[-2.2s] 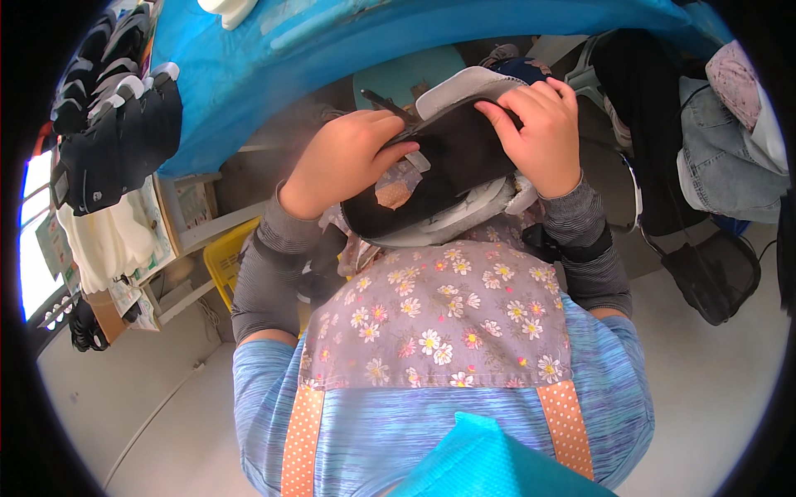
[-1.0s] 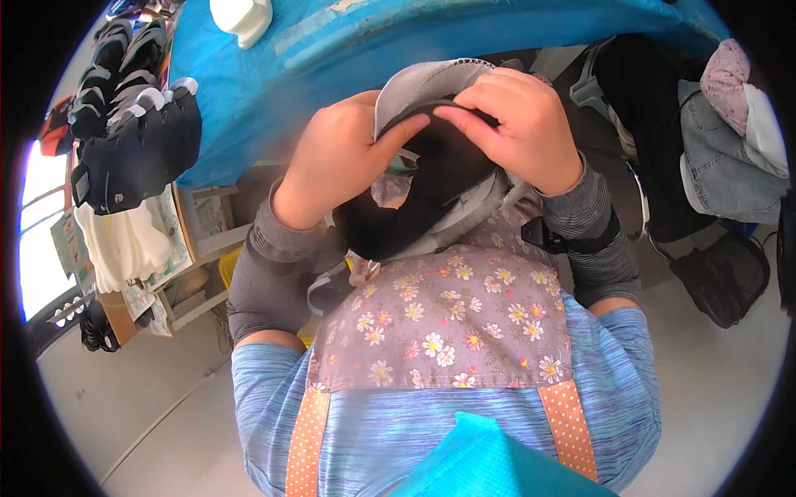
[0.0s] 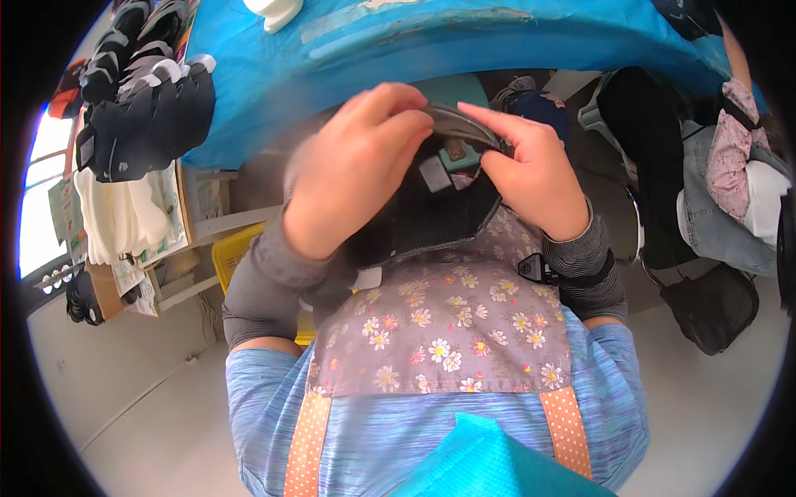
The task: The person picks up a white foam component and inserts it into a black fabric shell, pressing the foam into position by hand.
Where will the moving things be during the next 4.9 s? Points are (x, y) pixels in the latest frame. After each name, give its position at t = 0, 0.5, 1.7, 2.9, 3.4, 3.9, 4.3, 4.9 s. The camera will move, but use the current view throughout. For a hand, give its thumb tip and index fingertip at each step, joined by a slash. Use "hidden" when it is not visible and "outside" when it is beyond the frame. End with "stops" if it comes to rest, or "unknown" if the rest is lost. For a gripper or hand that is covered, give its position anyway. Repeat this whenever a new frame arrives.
black fabric boot shell with gray trim: (429, 199) (431, 197) (451, 204) (444, 186) (443, 184) (445, 183) (446, 183) (447, 164)
left hand: (424, 139)/(430, 122) (437, 176)/(430, 167) (446, 160)/(437, 157) (452, 191)/(430, 178) (420, 168)/(434, 153) (429, 161)/(429, 151) (425, 146)/(417, 143) (413, 154)/(399, 142)
right hand: (491, 148)/(472, 110) (489, 161)/(470, 135) (493, 161)/(476, 145) (481, 152)/(491, 152) (489, 151)/(491, 143) (484, 149)/(488, 143) (482, 154)/(475, 135) (481, 135)/(497, 135)

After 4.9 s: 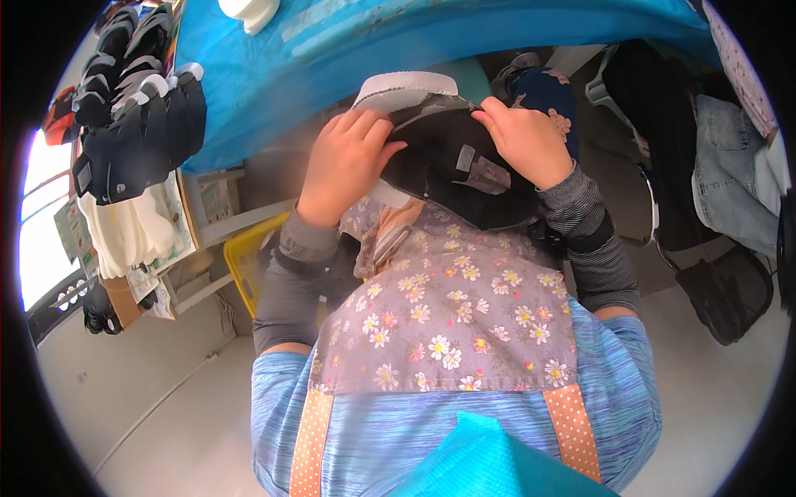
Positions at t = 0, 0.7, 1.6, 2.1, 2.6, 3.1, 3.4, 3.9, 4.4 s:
black fabric boot shell with gray trim: (442, 152) (434, 163) (427, 167) (346, 69) (254, 85) (405, 154) (387, 132) (387, 169) (393, 150)
left hand: (404, 144)/(389, 133) (388, 123)/(367, 124) (373, 134)/(333, 148) (255, 88)/(281, 50) (268, 73)/(324, 37) (304, 105)/(352, 71) (299, 103)/(333, 68) (342, 109)/(359, 75) (331, 131)/(341, 66)
right hand: (477, 119)/(495, 118) (455, 124)/(473, 115) (450, 133)/(472, 121) (443, 38)/(458, 4) (370, 63)/(381, 46) (392, 101)/(393, 61) (376, 146)/(385, 90) (401, 79)/(412, 59) (413, 123)/(419, 96)

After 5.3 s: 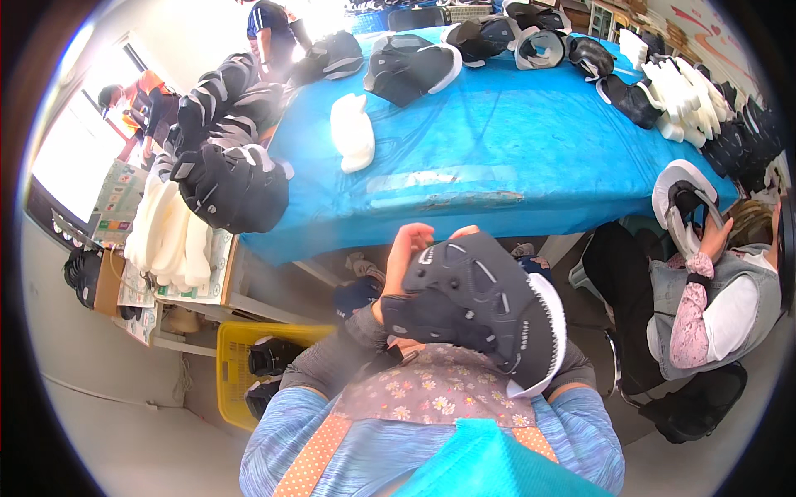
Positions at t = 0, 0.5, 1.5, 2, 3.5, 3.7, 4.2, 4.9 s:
black fabric boot shell with gray trim: (473, 304) (485, 267) (522, 248) (530, 283) (486, 283) (486, 286) (505, 300) (500, 312)
left hand: (445, 269)/(432, 232) (445, 237)/(449, 218) (481, 288)/(467, 274) (470, 273)/(468, 264) (455, 268)/(467, 231) (448, 261)/(464, 233) (480, 295)/(487, 267) (470, 296)/(476, 281)
right hand: (458, 260)/(461, 244) (457, 200)/(466, 186) (482, 214)/(476, 238) (494, 240)/(488, 246) (470, 234)/(474, 205) (482, 239)/(480, 211) (479, 247)/(480, 231) (479, 259)/(480, 245)

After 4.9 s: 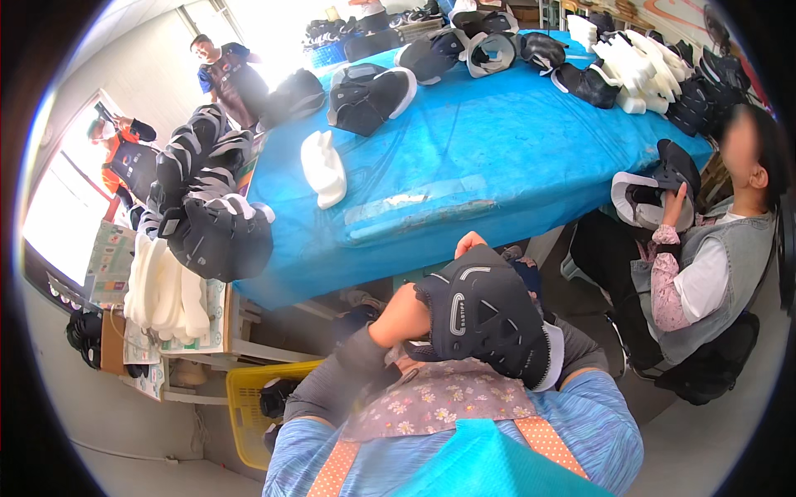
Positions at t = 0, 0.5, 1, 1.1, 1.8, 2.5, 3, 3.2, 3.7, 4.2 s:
black fabric boot shell with gray trim: (485, 317) (484, 322) (482, 329) (475, 329) (475, 324) (479, 320) (467, 317) (459, 310) (442, 306) (471, 314)
left hand: (455, 307)/(458, 291) (442, 319)/(446, 312) (442, 337)/(444, 327) (435, 331)/(440, 322) (437, 328)/(446, 313) (437, 336)/(451, 300) (416, 312)/(425, 284) (422, 322)/(429, 282) (417, 319)/(422, 289) (423, 311)/(431, 292)
right hand: (456, 270)/(454, 257) (456, 297)/(454, 282) (453, 305)/(452, 290) (453, 311)/(451, 297) (455, 315)/(445, 304) (453, 318)/(442, 304) (453, 307)/(440, 293) (447, 300)/(433, 287) (443, 305)/(430, 306) (445, 273)/(430, 249)

